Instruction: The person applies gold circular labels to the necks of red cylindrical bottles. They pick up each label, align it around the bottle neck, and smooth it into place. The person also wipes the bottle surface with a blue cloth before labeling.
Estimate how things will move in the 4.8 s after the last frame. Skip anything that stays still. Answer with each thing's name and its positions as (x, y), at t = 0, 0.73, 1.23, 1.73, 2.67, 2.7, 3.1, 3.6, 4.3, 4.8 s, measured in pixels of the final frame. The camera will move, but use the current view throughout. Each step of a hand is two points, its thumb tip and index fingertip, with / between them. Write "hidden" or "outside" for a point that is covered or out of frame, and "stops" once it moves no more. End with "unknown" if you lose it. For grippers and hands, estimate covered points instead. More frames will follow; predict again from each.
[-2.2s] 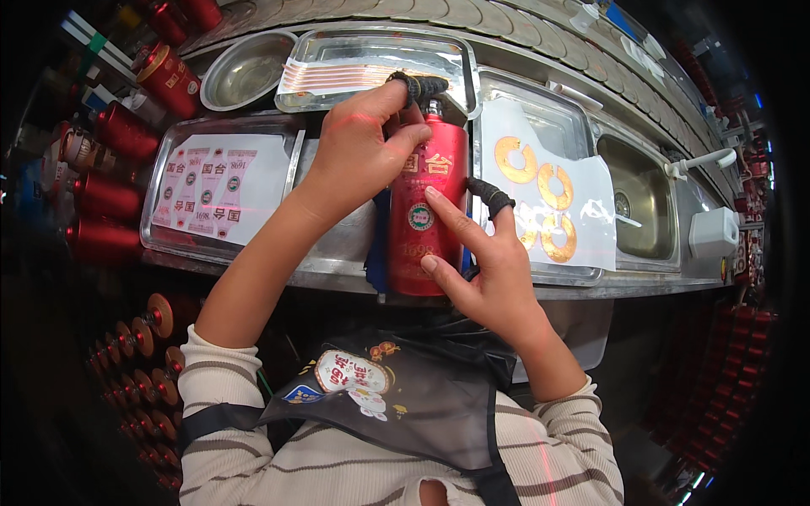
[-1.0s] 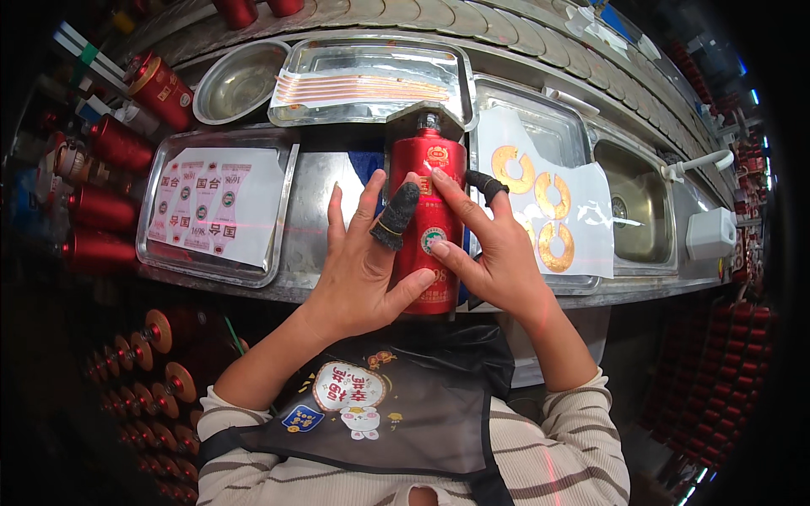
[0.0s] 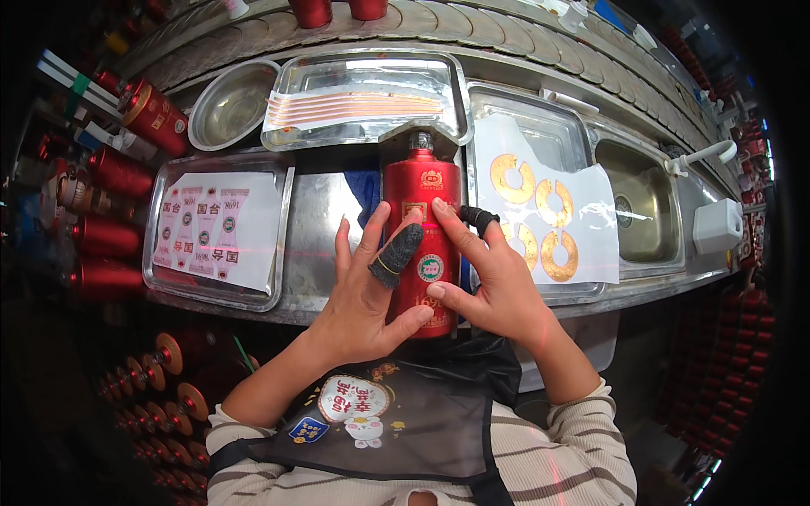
left hand: (430, 310)/(421, 223) (423, 302)/(401, 211) (427, 303)/(413, 216) (420, 300)/(391, 209) (393, 281)/(374, 204) (398, 287)/(381, 207) (417, 309)/(399, 217) (422, 306)/(378, 208) (428, 307)/(411, 217) (426, 309)/(408, 213)
right hand: (435, 289)/(438, 206) (435, 280)/(439, 204) (432, 279)/(436, 201) (442, 264)/(453, 185) (453, 284)/(457, 214) (451, 288)/(454, 217) (443, 302)/(442, 225) (439, 298)/(443, 218) (439, 290)/(442, 208) (436, 289)/(439, 207)

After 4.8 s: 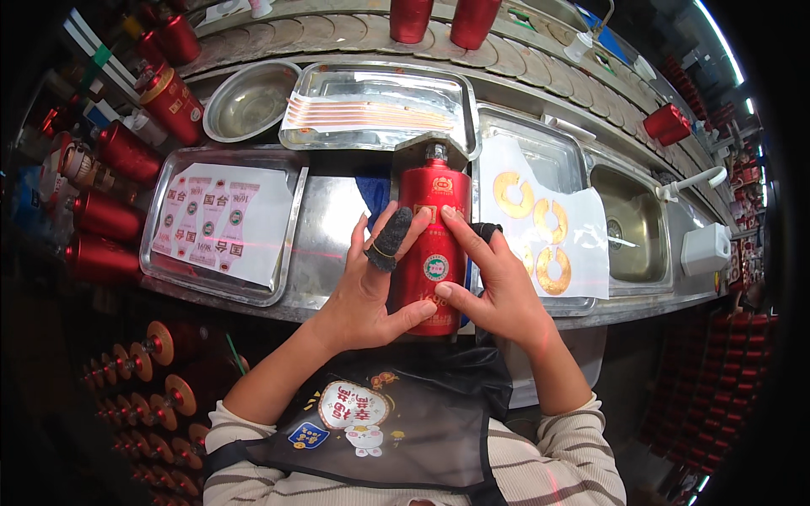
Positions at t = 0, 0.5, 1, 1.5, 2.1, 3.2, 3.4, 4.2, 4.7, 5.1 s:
dark blue squeegee card: hidden (530, 255) (499, 203) (483, 255) (468, 213) (489, 311) (492, 302) (514, 232) (519, 243) (413, 373)
left hand: (432, 310)/(424, 217) (432, 308)/(406, 208) (426, 252)/(391, 178) (454, 207)/(437, 192) (404, 208)/(393, 201) (430, 333)/(427, 293) (413, 337)/(401, 310) (436, 224)/(422, 212) (445, 337)/(426, 326) (383, 313)/(382, 313)
right hand: (443, 292)/(450, 215) (532, 206)/(516, 194) (489, 202)/(500, 183) (472, 248)/(488, 227) (475, 196)/(487, 177) (482, 299)/(497, 285) (489, 292)/(503, 281) (515, 219)/(526, 208) (511, 237)/(529, 215) (427, 379)/(406, 377)

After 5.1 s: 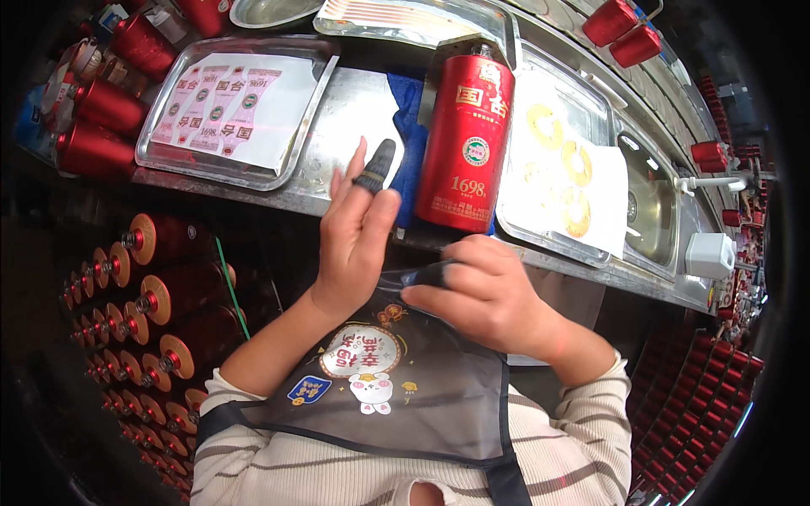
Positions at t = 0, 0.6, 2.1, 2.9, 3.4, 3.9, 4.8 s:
dark blue squeegee card: (428, 277) (503, 225) (533, 192) (650, 83) (552, 254) (511, 281) (499, 282)
thin gold strip label: hidden hidden (404, 20) (589, 20) (471, 233) (453, 216) (447, 216)
left hand: (402, 199)/(397, 207) (448, 191)/(421, 140) outside outside (441, 215)/(433, 189) (413, 200)/(404, 195) (411, 201)/(403, 196)
right hand: (442, 289)/(421, 278) (502, 221)/(518, 214) (534, 184)/(547, 173) (614, 24)/(597, 18) (524, 251)/(526, 249) (492, 220)/(495, 230) (482, 221)/(490, 228)

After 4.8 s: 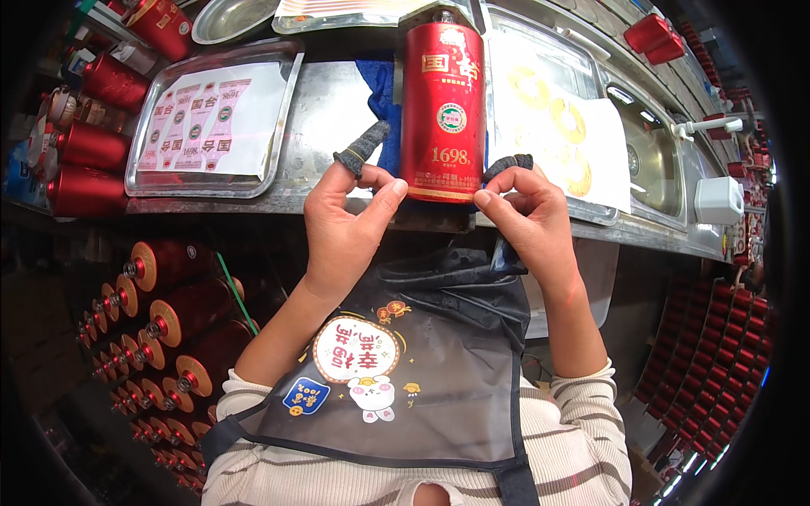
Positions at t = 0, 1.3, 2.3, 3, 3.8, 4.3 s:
dark blue squeegee card: (504, 257) (527, 247) (504, 256) (501, 257) (529, 261) (508, 260)
thin gold strip label: (439, 195) (449, 194) (451, 199) (456, 198) (470, 189) (442, 191)
left hand: (398, 185)/(390, 181) (387, 176)/(382, 137) (421, 182)/(410, 143) (440, 191)/(424, 173) (442, 235)/(416, 244) (454, 237)/(435, 217)
right hand: (477, 195)/(487, 202) (501, 191)/(500, 187) (477, 193)/(497, 180) (479, 193)/(499, 179) (502, 189)/(521, 176) (481, 188)/(497, 175)

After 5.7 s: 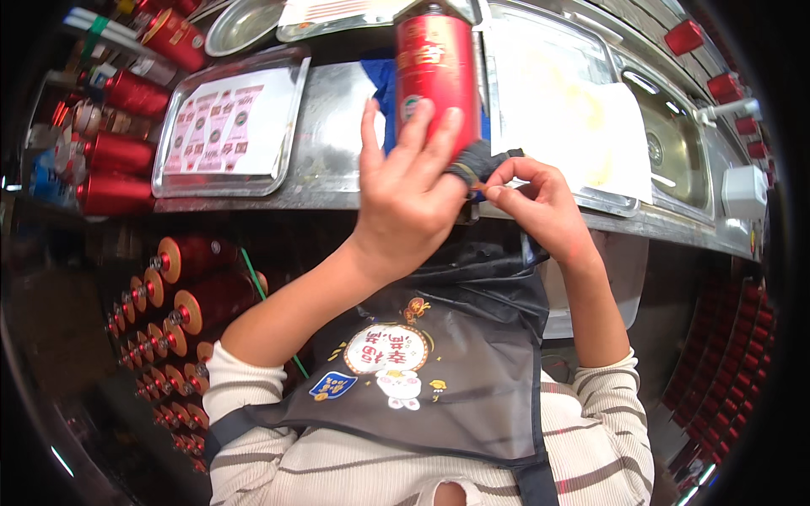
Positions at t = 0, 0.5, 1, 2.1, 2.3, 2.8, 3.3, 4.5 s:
dark blue squeegee card: (528, 248) (531, 247) (526, 248) (521, 249) (522, 255) (523, 248) (511, 249) (483, 252)
thin gold strip label: (476, 187) (451, 187) (462, 187) (456, 188) (443, 191) (461, 190) (441, 192) (428, 189)
left hand: (456, 191)/(451, 164) (414, 219)/(402, 199) (446, 194)/(441, 161) (445, 194)/(439, 155) (414, 212)/(399, 176) (421, 213)/(436, 187) (434, 197)/(418, 145) (436, 203)/(446, 163)
right hand: (488, 188)/(493, 194) (493, 187)/(500, 194) (487, 186)/(488, 191) (485, 191)/(488, 193) (487, 192)/(490, 198) (491, 189)/(495, 196) (485, 184)/(485, 190) (472, 189)/(482, 167)

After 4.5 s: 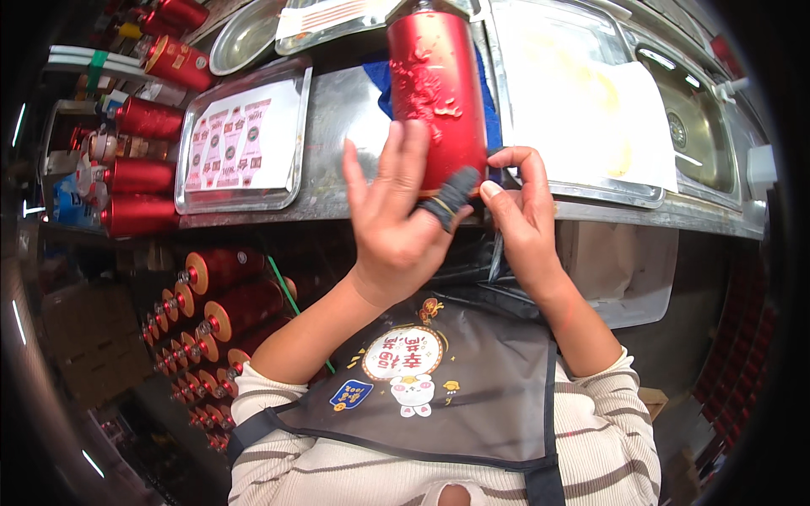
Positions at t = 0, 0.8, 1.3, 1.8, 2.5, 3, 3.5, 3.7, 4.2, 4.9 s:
red bottle with gold lettering: (438, 101) (437, 99) (435, 100) (430, 99) (433, 103) (441, 100) (446, 140) (313, 78) (62, 133) (91, 91)
thin gold strip label: (437, 194) (463, 194) (442, 194) (431, 190) (443, 193) (459, 186) (477, 244) (384, 202) (99, 138) (124, 98)
left hand: (447, 207)/(451, 166) (428, 224)/(421, 196) (429, 223)/(424, 192) (440, 223)/(440, 193) (461, 202)/(400, 118) (383, 19)/(381, 46) (402, 15)/(401, 9) outside unknown
right hand: (482, 190)/(491, 167) (432, 186)/(484, 145) (450, 187)/(480, 146) (476, 179)/(486, 145) (494, 234)/(492, 203) (492, 205)/(528, 135) (476, 230)/(500, 131) (425, 162)/(382, 42) (168, 53)/(158, 45) (144, 54)/(151, 45)

